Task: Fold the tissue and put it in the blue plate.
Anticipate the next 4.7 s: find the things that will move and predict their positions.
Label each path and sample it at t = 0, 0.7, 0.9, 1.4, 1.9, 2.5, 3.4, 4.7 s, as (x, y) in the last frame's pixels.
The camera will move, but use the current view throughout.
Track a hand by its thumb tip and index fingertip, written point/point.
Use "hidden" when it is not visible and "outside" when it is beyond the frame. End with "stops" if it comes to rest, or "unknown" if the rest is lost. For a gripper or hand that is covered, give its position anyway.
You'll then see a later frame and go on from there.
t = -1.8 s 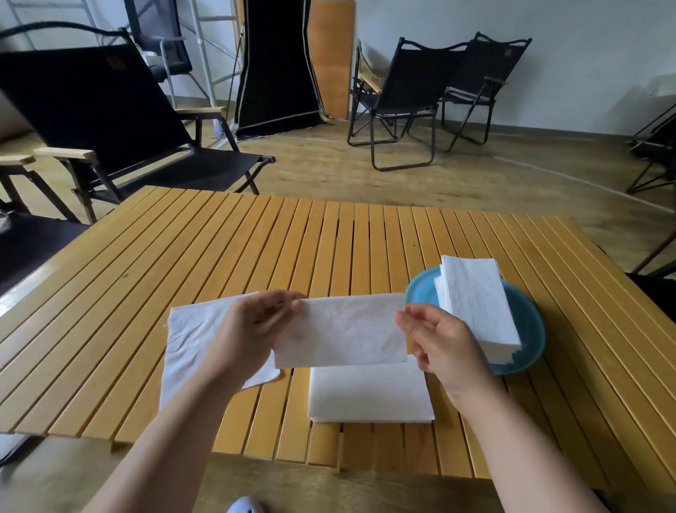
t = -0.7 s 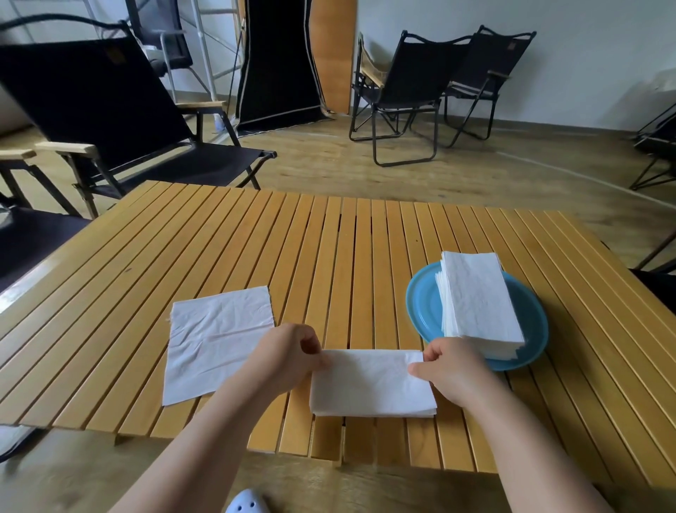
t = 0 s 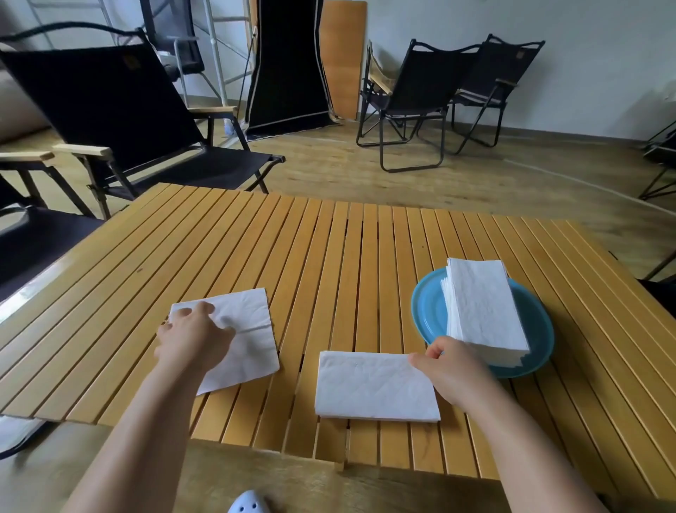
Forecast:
wrinkled white tissue: (232, 341) (237, 331) (256, 335) (344, 345) (353, 349) (369, 343) (375, 331) (377, 329)
left hand: (227, 324)/(209, 305) (281, 319)/(274, 325) (289, 307)/(292, 311) (358, 317)/(358, 319) (363, 320)/(365, 320) (329, 305)/(318, 297) (328, 315)/(340, 309) (328, 315)/(331, 314)
right hand: (409, 354)/(426, 364) (408, 353)/(425, 367) (400, 346)/(413, 353) (363, 344)/(370, 313) (364, 341)/(381, 289) (395, 323)/(399, 285) (406, 309)/(407, 287) (404, 320)/(400, 313)

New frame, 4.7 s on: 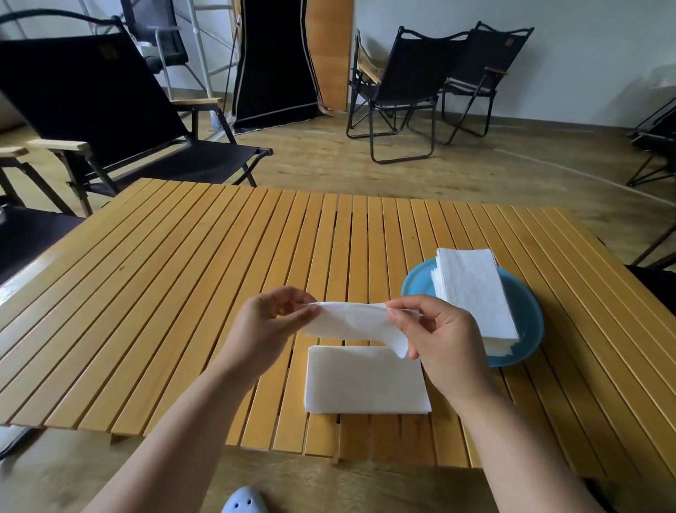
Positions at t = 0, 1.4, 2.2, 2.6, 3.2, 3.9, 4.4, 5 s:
wrinkled white tissue: (356, 323) (366, 377) (364, 383) (364, 376) (364, 342) (453, 279) (475, 276) (476, 283)
thin stack of folded tissues: hidden hidden (364, 388) (364, 379) (364, 345) (452, 284) (475, 282) (475, 289)
thick stack of folded tissues: (474, 297) (474, 297) (474, 297) (474, 297) (474, 297) (474, 297) (474, 297) (484, 332)
left hand: (315, 309)/(318, 308) (338, 366)/(317, 337) (331, 374)/(328, 353) (332, 362)/(332, 352) (328, 313)/(331, 315) (437, 273)/(434, 245) (466, 262)/(458, 239) (466, 273)/(457, 279)
right hand: (392, 312)/(388, 305) (397, 361)/(418, 352) (391, 378)/(402, 353) (389, 371)/(401, 349) (390, 337)/(394, 344) (492, 286)/(488, 284) (515, 292)/(515, 287) (505, 289)/(493, 302)

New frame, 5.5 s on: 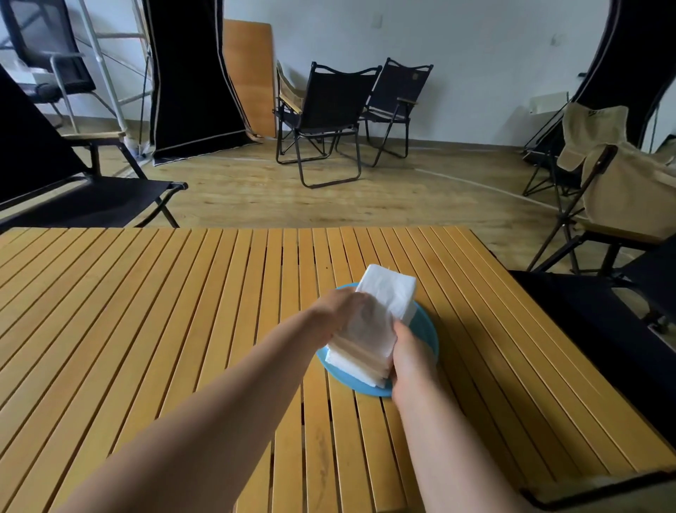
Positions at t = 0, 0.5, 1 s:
wrinkled white tissue: (375, 312) (370, 302) (367, 292)
thick stack of folded tissues: (368, 349) (372, 328) (371, 327)
left hand: (374, 307)/(376, 309) (325, 290)/(302, 283) (331, 294)/(297, 275)
right hand: (391, 319)/(385, 339) (371, 320)/(384, 327) (406, 317)/(446, 333)

